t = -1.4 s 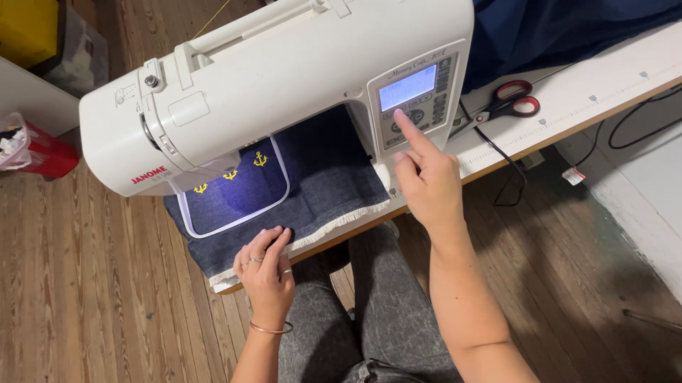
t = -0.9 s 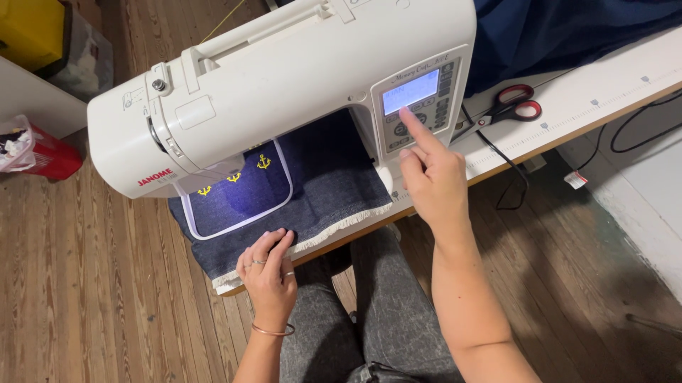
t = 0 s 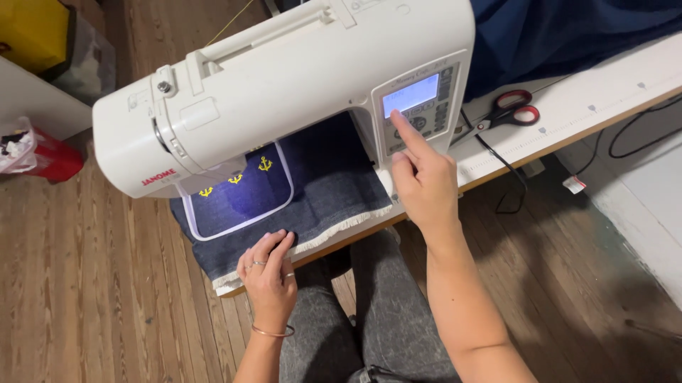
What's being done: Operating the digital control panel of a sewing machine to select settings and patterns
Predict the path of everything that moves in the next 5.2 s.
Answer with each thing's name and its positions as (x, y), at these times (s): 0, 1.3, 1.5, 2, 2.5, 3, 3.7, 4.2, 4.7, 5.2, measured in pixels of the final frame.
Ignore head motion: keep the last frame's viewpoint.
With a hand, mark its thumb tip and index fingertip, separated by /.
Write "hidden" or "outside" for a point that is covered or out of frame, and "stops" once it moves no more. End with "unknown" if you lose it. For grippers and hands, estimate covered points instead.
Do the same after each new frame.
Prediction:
right hand: (404, 157)/(395, 114) (425, 153)/(423, 106) (420, 154)/(415, 108) (398, 156)/(391, 115) (398, 163)/(391, 117) (420, 157)/(419, 112) (399, 161)/(392, 116) (437, 154)/(436, 108) (424, 151)/(417, 108) (414, 152)/(405, 112)

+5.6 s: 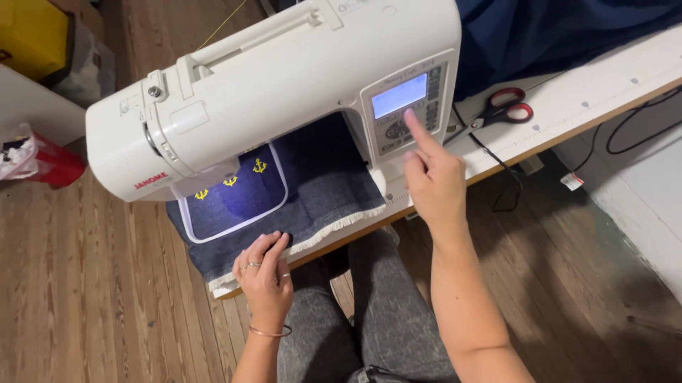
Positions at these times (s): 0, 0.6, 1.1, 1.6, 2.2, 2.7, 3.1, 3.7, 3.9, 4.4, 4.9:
right hand: (413, 154)/(408, 112) (416, 154)/(409, 113) (420, 156)/(417, 114) (430, 140)/(428, 95) (428, 145)/(423, 99) (422, 145)/(421, 100) (421, 146)/(419, 100) (426, 151)/(423, 105) (421, 141)/(421, 95) (428, 146)/(427, 97) (430, 153)/(429, 104)

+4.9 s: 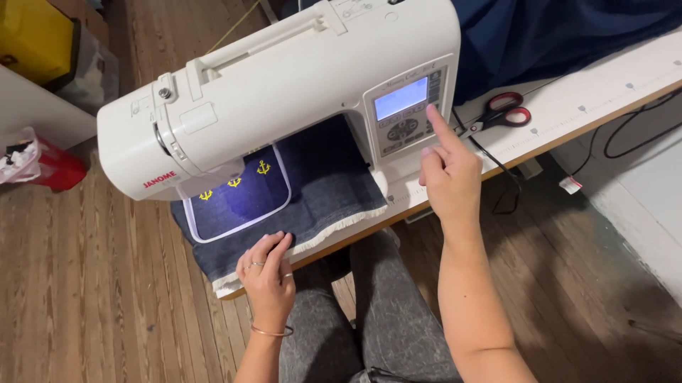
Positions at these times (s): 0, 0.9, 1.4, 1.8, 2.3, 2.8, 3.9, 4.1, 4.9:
left hand: (276, 258)/(290, 238) (277, 258)/(291, 239) (276, 257)/(291, 238) (276, 255)/(290, 239) (276, 256)/(290, 238) (280, 253)/(288, 236) (328, 228)/(329, 202) (336, 226)/(326, 180) (348, 230)/(334, 182)
right hand: (430, 153)/(430, 106) (432, 158)/(438, 117) (418, 169)/(419, 125) (414, 163)/(412, 118) (434, 166)/(434, 122) (469, 225)/(470, 181) (408, 177)/(408, 137) (407, 162)/(434, 113) (398, 150)/(440, 108)

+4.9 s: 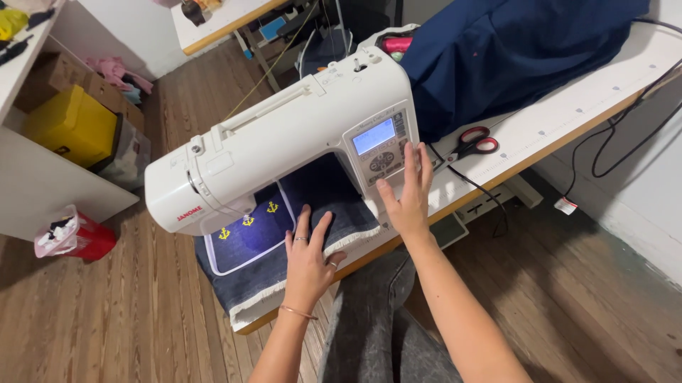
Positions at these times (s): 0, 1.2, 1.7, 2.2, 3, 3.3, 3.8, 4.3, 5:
left hand: (346, 255)/(330, 212) (308, 268)/(278, 238) (310, 275)/(282, 242) (312, 283)/(289, 248) (315, 296)/(299, 256) (315, 301)/(305, 261) stops
right hand: (379, 178)/(407, 142) (388, 171)/(414, 139) (390, 174)/(415, 143) (396, 177)/(411, 145) (415, 177)/(412, 147) (406, 179)/(406, 148) stops

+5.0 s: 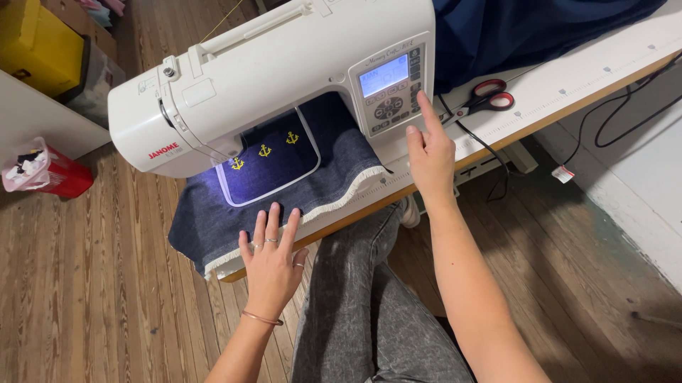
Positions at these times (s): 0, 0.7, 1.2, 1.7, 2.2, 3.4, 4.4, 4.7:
right hand: (415, 132)/(420, 95) (414, 127)/(420, 87) (417, 135)/(421, 95) (415, 140)/(417, 100) (422, 146)/(425, 109) (401, 152)/(393, 119) stops

